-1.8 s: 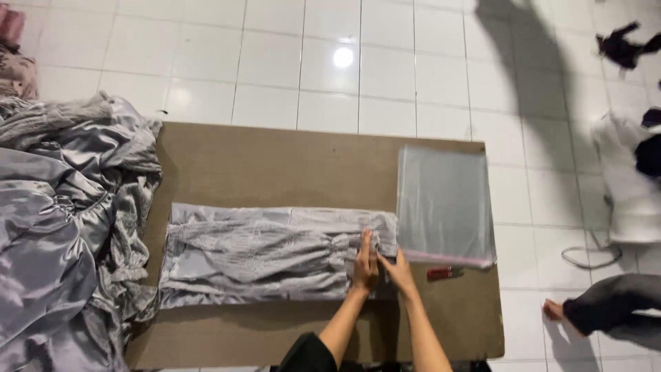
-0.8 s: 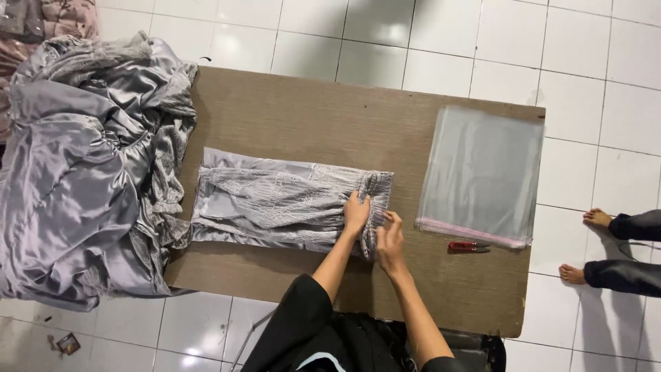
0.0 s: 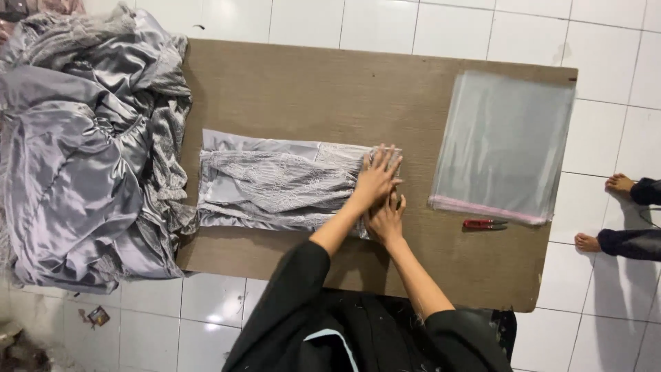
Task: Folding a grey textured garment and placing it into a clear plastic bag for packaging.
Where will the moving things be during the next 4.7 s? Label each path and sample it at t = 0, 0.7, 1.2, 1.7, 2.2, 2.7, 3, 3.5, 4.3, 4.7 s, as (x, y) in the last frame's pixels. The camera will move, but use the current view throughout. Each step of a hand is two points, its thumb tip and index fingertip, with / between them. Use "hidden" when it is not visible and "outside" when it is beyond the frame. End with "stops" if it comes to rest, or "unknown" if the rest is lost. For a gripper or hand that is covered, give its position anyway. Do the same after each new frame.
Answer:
grey textured folded garment: (297, 186) (301, 188) (303, 188) (295, 187) (237, 182) (227, 184) (218, 182) (221, 180) (240, 179) (246, 179)
left hand: (402, 179)/(401, 157) (376, 201)/(379, 177) (375, 198)/(378, 177) (315, 197)/(302, 179) (214, 214)/(234, 198) (198, 211)/(216, 218) (194, 213)/(189, 210) (194, 212)/(192, 212) (230, 164)/(224, 141) (232, 162)/(226, 140)
right hand: (363, 209)/(372, 191) (381, 213)/(395, 183) (392, 203)/(376, 200) (388, 205)/(371, 203) (277, 182)/(273, 182) (206, 146)/(203, 128) (200, 143)/(209, 132) (200, 147)/(212, 132) (268, 165)/(268, 148) (290, 146)/(293, 141)

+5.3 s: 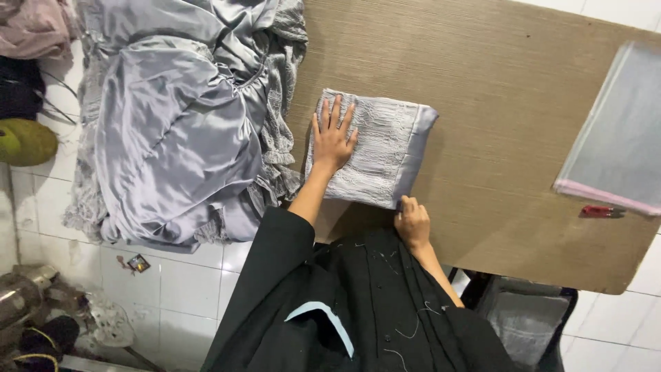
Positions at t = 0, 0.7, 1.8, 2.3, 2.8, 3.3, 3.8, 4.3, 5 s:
grey textured folded garment: (370, 148) (360, 147) (417, 195) (548, 220) (611, 240) (616, 240) (632, 239) (636, 225) (599, 208)
clear plastic bag: (620, 129) (620, 129) (620, 129) (620, 129) (645, 121) (639, 120) outside outside (657, 167)
left hand: (356, 129)/(353, 103) (334, 232)/(334, 225) (401, 181)/(383, 158) (541, 232)/(550, 205) (606, 177)/(616, 169) (605, 170)/(604, 171) outside outside (631, 246)/(655, 229)
right hand: (402, 214)/(403, 197) (404, 111)/(408, 88) (450, 199)/(455, 190) (521, 216)/(549, 203) (599, 245)/(616, 246) (611, 240)/(630, 233) (622, 216)/(637, 201) (630, 212)/(650, 197) (584, 199)/(604, 192)

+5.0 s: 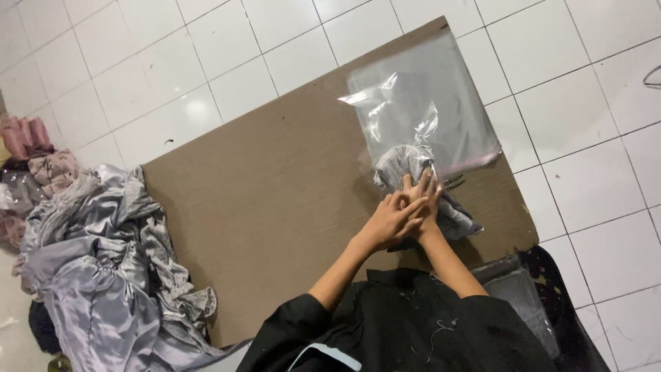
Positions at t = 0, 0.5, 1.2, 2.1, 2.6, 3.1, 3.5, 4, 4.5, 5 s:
grey textured folded garment: (418, 191) (413, 191) (373, 205) (374, 208) (374, 208) (378, 208) (377, 207) (378, 206) (357, 215) (358, 226)
clear plastic bag: (401, 150) (396, 169) (362, 182) (367, 183) (366, 184) (371, 185) (370, 185) (371, 184) (346, 198) (348, 212)
left hand: (421, 221)/(428, 198) (396, 211)/(367, 199) (359, 236)/(338, 209) (351, 205)/(329, 188) (344, 227)/(330, 210) (338, 230)/(327, 216) (334, 229)/(327, 219) (346, 210)/(334, 208) (332, 244)/(333, 234) (336, 255)/(330, 246)
right hand: (405, 191)/(410, 178) (442, 202)/(446, 193) (416, 219)/(418, 201) (366, 204)/(372, 176) (375, 195)/(379, 167) (418, 162)/(423, 153) (417, 158)/(429, 150) (415, 179)/(428, 178) (388, 212)/(393, 199) (387, 231)/(392, 220)

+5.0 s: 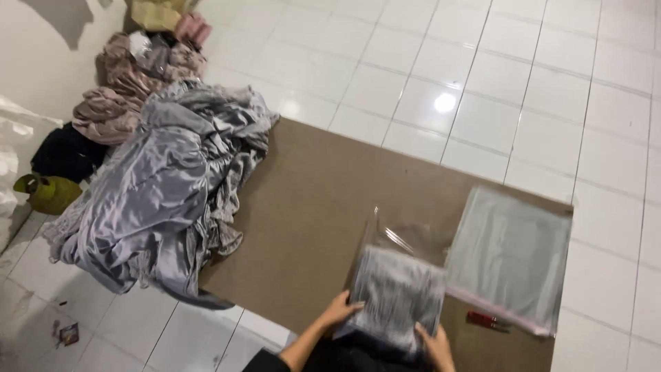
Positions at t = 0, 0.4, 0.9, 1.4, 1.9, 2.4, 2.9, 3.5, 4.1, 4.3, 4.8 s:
grey textured folded garment: (396, 298) (395, 290) (394, 274) (392, 249) (390, 245) (392, 246) (390, 249) (390, 229) (392, 227) stops
clear plastic bag: (400, 281) (397, 279) (393, 279) (390, 257) (390, 248) (391, 251) (388, 258) (388, 234) (391, 230) stops
left hand: (365, 304)/(360, 293) (359, 316)/(356, 307) (361, 309)/(357, 296) (345, 287)/(332, 282) (388, 234)/(381, 213) (389, 222)/(383, 204) (350, 275)/(347, 272) (358, 259)/(358, 256) (375, 276)/(374, 272) (370, 271)/(373, 268) (369, 271)/(371, 268)
right hand: (417, 324)/(422, 318) (413, 333)/(420, 327) (412, 319)/(418, 321) (425, 313)/(436, 311) (387, 246)/(399, 226) (404, 224)/(418, 210) (412, 289)/(419, 296) (378, 299)/(391, 285) (392, 277)/(411, 268) (405, 272)/(426, 268) (403, 280)/(423, 280)

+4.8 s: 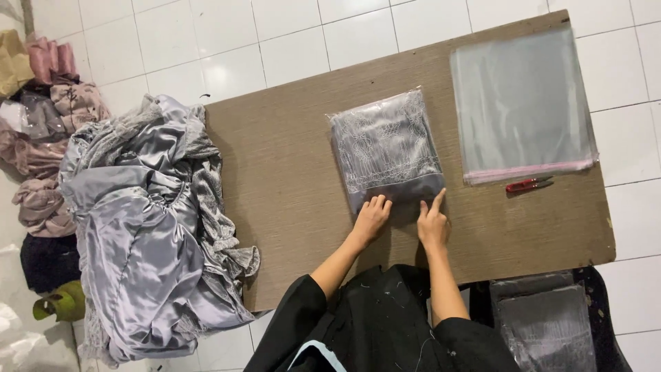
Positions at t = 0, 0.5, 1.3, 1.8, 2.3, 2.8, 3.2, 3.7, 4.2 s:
grey textured folded garment: (386, 153) (386, 155) (386, 193) (433, 239) (566, 355) (551, 348) (509, 297) hidden hidden
clear plastic bag: (386, 154) (386, 156) (386, 193) (433, 239) (566, 355) (551, 348) (509, 297) hidden hidden
grey satin and lace garment: (145, 243) (145, 243) (145, 243) (145, 243) (145, 243) (145, 243) (145, 243) (145, 243) (123, 310)
left hand: (386, 210)/(387, 206) (360, 210)/(356, 205) (363, 237)/(353, 231) (426, 282)/(417, 274) outside/(535, 371) (478, 347)/(470, 338) (416, 324)/(395, 323) (289, 278)/(286, 275) (156, 255)/(161, 252)
right hand: (424, 202)/(442, 188) (440, 219)/(439, 216) (448, 208)/(464, 198) (482, 241)/(487, 233) outside (535, 339)/(561, 338) (526, 289)/(538, 286) (401, 245)/(411, 237) (373, 244)/(382, 241)

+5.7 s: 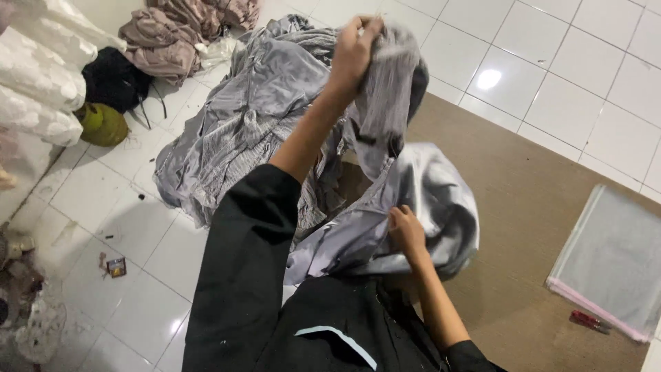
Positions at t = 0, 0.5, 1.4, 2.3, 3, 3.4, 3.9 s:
grey satin and lace garment: (398, 196) (417, 174) (404, 184) (443, 195) (483, 241) (432, 271) (443, 276)
left hand: (380, 20)/(385, 28) (481, 0)/(481, 18) (449, 49)/(458, 68) (575, 332)/(586, 351) (409, 210)/(423, 202) (366, 282)/(383, 267) (449, 207)/(445, 208)
right hand: (390, 216)/(391, 216) (398, 163)/(438, 141) (488, 179)/(465, 193) (481, 231)/(493, 230) (627, 346)/(619, 312) (490, 362)/(491, 359) outside

